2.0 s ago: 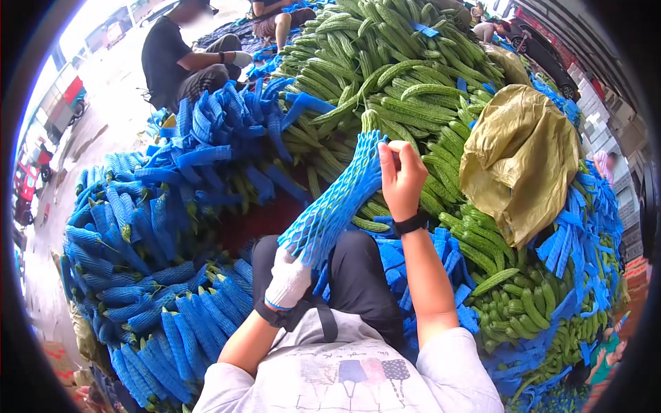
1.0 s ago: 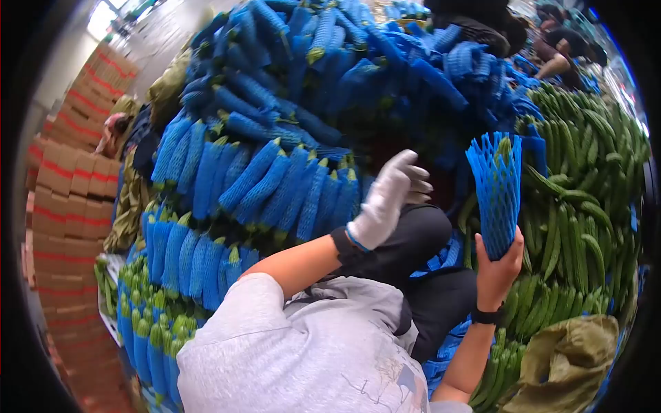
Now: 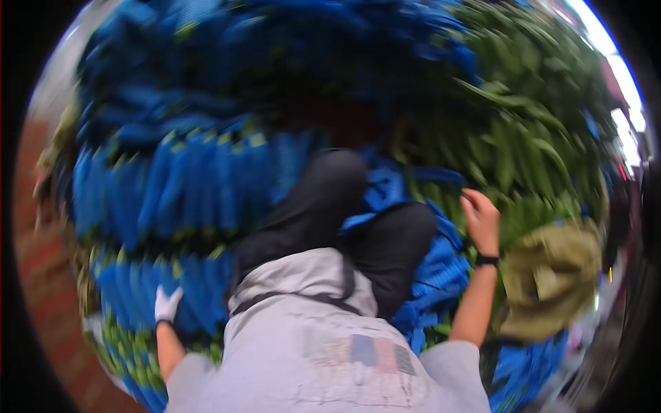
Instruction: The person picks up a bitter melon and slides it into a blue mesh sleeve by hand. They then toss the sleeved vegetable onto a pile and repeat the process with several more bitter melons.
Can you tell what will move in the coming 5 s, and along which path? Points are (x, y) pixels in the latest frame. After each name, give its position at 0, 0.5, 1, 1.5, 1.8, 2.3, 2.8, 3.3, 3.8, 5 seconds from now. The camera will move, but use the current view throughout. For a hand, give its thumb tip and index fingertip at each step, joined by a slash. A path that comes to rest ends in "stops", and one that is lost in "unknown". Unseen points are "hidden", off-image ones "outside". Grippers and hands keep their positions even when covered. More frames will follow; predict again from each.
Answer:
yellowish bitter melon: hidden hidden (489, 215) (499, 215) (534, 302) outside outside hidden hidden hidden
left hand: (178, 291)/(165, 285) (169, 200)/(166, 209) (315, 117)/(311, 112) (476, 164)/(476, 160) (478, 215)/(475, 215) (460, 235)/(456, 238) (416, 284)/(418, 281) (412, 286)/(413, 281) (450, 237)/(441, 238) (434, 174)/(431, 174)
right hand: (466, 201)/(467, 194) (472, 236)/(477, 235) (484, 217)/(496, 218) (501, 218)/(501, 217) (539, 310)/(536, 295) outside outside outside outside/(390, 410) (428, 288)/(430, 289)

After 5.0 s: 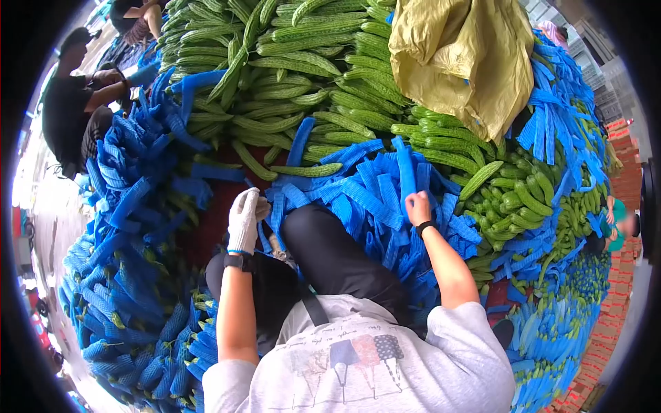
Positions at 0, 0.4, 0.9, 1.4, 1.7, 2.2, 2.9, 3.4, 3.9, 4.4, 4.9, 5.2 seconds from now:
blue mesh sleeve: (406, 173) (375, 147) (330, 168) (237, 226) (273, 215) (214, 234) (242, 213) (257, 185) (225, 193) (223, 180) (236, 182) (244, 201)
green bitter melon: hidden hidden hidden hidden hidden hidden hidden hidden hidden (366, 115) (382, 84) (357, 85)
left hand: (253, 193)/(257, 191) (259, 203)/(263, 196) (341, 230)/(323, 192) (264, 224)/(264, 193) (262, 239)/(260, 203) (258, 252)/(247, 211) (256, 241)/(257, 235) (261, 211)/(258, 202) (248, 177)/(248, 165) (203, 163)/(214, 145) (242, 155)/(243, 143) (248, 167)/(265, 146)
right hand: (406, 201)/(408, 200) (392, 157)/(395, 153) (348, 167)/(347, 168) (280, 232)/(273, 209) (290, 183)/(285, 185) (262, 217)/(251, 210) (242, 214)/(249, 204) (234, 247)/(223, 231) (236, 251)/(230, 245) (369, 124)/(372, 109) (376, 85)/(388, 81) (392, 46)/(376, 49)

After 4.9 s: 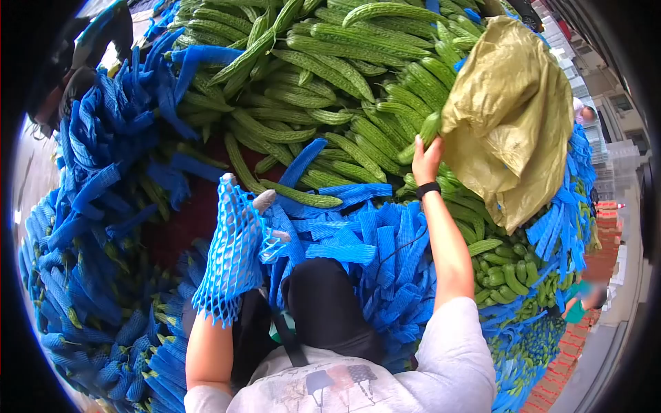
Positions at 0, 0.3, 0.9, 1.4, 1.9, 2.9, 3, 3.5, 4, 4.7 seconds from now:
blue mesh sleeve: (234, 253) (247, 293) (212, 412) (219, 366) (235, 385) (156, 405) outside outside outside outside
green bitter melon: (422, 137) (427, 169) (164, 323) (219, 283) (241, 352) (155, 400) (153, 409) outside outside outside
left hand: (249, 224)/(248, 188) (266, 273)/(282, 213) (213, 402)/(194, 368) (217, 368)/(210, 344) (241, 394)/(246, 392) outside/(145, 392) outside/(146, 405) outside outside outside
right hand: (417, 137)/(430, 135) (490, 142)/(468, 132) (210, 388)/(198, 341) (213, 365)/(229, 358) (228, 346)/(208, 337) (198, 407)/(161, 406) (193, 404)/(163, 403) (188, 355)/(181, 349) (187, 345)/(183, 338) (179, 344)/(177, 338)

